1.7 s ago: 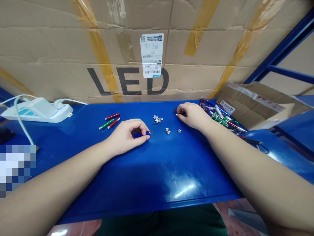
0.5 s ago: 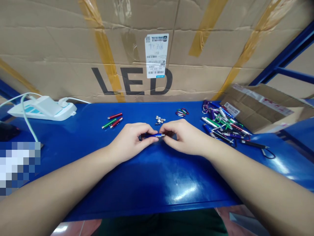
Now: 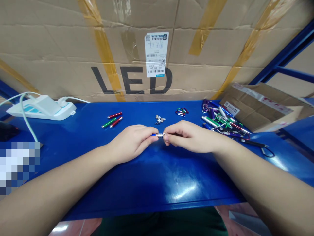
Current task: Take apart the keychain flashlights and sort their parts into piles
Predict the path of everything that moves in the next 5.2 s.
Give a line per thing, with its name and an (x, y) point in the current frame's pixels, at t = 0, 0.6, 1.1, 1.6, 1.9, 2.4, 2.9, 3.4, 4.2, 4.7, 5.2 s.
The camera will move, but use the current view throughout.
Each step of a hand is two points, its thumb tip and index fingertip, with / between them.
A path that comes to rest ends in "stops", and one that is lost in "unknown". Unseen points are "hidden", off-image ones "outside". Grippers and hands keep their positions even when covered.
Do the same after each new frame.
blue flashlight body: (153, 135) (149, 130) (153, 132) (149, 130) (154, 131) (149, 133) (148, 133) (146, 131) hidden hidden (148, 124)
small silver end cap: (163, 135) (160, 129) (158, 131) (159, 129) (160, 130) (159, 133) (161, 132) (162, 141) hidden hidden (162, 147)
few button batteries: hidden hidden hidden hidden hidden hidden hidden hidden hidden (168, 140) (166, 129)
left hand: (156, 137)/(158, 137) (156, 131)/(157, 133) (158, 125)/(154, 139) (155, 130)/(155, 132) (158, 123)/(154, 138) (161, 133)/(161, 131) (159, 136)/(158, 132) (156, 134)/(153, 129) (159, 141)/(168, 140) (152, 129)/(160, 129) (148, 126)/(154, 123)
right hand: (163, 139)/(169, 148) (159, 131)/(159, 134) (163, 133)/(158, 136) (157, 131)/(160, 131) (164, 132)/(161, 135) (158, 136)/(161, 133) (161, 135)/(161, 132) (161, 145)/(159, 145) (157, 127)/(151, 134) (160, 131)/(155, 133) (177, 124)/(167, 118)

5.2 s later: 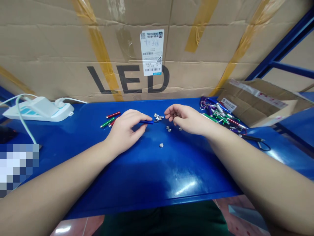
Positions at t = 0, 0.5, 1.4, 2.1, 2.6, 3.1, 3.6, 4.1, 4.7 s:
few button batteries: (165, 127) (164, 120) hidden hidden hidden hidden hidden hidden hidden
left hand: (146, 124)/(152, 121) (151, 128)/(153, 122) (149, 126)/(150, 121) stops
right hand: (175, 121)/(165, 116) (170, 119)/(163, 120) (174, 120)/(166, 118) (170, 115)/(162, 112) (173, 122)/(165, 123) (167, 120)/(161, 122) (164, 120)/(158, 122) (161, 120)/(155, 120) (160, 123)/(154, 123)

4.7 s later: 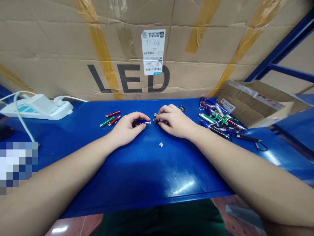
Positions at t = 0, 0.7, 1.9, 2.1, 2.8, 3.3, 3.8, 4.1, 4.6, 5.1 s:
left hand: (148, 125)/(149, 120) (148, 125)/(149, 120) (148, 125)/(150, 121) (148, 125)/(150, 121) (148, 125)/(149, 121) (148, 125)/(149, 121) (148, 125)/(149, 121) (149, 125)/(149, 120) (146, 122)/(155, 123) (143, 120)/(153, 121)
right hand: (160, 122)/(155, 122) (160, 121)/(157, 122) (167, 121)/(161, 123) (166, 120)/(160, 122) (160, 126)/(155, 128) (156, 129)/(151, 129) (163, 122)/(160, 124) (163, 119)/(158, 118) (155, 121)/(151, 125) (165, 126)/(156, 121)

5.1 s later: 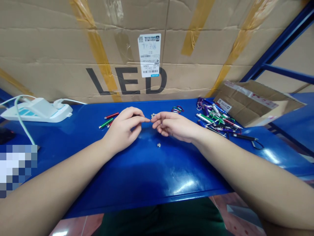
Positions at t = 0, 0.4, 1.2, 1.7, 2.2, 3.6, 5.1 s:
blue flashlight body: (142, 125) (142, 126) (141, 126) (142, 127) (139, 124) (119, 121) (121, 117)
left hand: (140, 122)/(150, 122) (140, 125)/(148, 126) (141, 127)/(148, 128) (141, 127)/(148, 128) (145, 123)/(138, 123) (120, 124)/(115, 124) (121, 111)/(115, 103)
right hand: (162, 127)/(153, 122) (172, 119)/(165, 119) (167, 122)/(166, 123) (163, 119)/(162, 121) (187, 108)/(185, 108) (203, 112)/(203, 112) unknown

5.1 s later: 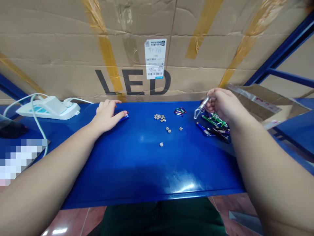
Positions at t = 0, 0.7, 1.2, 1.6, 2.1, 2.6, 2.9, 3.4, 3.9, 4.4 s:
silver flashlight: hidden (152, 125) (149, 131) (151, 129) (147, 129) (145, 129) (144, 129) (144, 130) (146, 131) (147, 131)
silver carabiner clip: hidden (148, 114) (161, 124) (156, 130) (159, 124) (158, 123) (156, 123) (156, 125) stops
left hand: (127, 111)/(121, 103) (154, 116)/(157, 123) (159, 131)/(158, 136) (153, 130)/(155, 132) (153, 129)/(152, 129) (153, 128)/(149, 129) (153, 128)/(148, 131) (153, 129)/(150, 130) (154, 132)/(152, 131) (154, 131)/(152, 128)

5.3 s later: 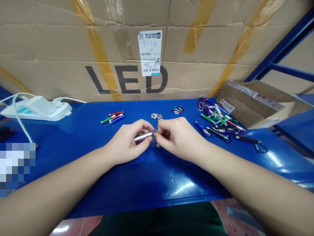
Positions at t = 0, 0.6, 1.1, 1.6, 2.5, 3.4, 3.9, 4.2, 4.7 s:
silver flashlight: (143, 136) (138, 131) (139, 124) (149, 140) (151, 134) (149, 133) (147, 133) (146, 132) (150, 134)
silver carabiner clip: (156, 132) (181, 109) (178, 110) stops
left hand: (150, 140)/(152, 133) (146, 132)/(148, 123) (147, 125)/(144, 120) (152, 133)/(156, 129) (153, 137)/(153, 138) (153, 135)/(150, 139) (152, 134)/(150, 139) (152, 135)/(152, 134) (153, 128)/(147, 143)
right hand: (159, 136)/(163, 140) (182, 111)/(185, 111) (179, 116)/(182, 114) (152, 131)/(156, 128) (156, 138)/(161, 139) (154, 134)/(162, 141) (156, 134)/(159, 134) (152, 133)/(157, 132) (155, 136)/(157, 139)

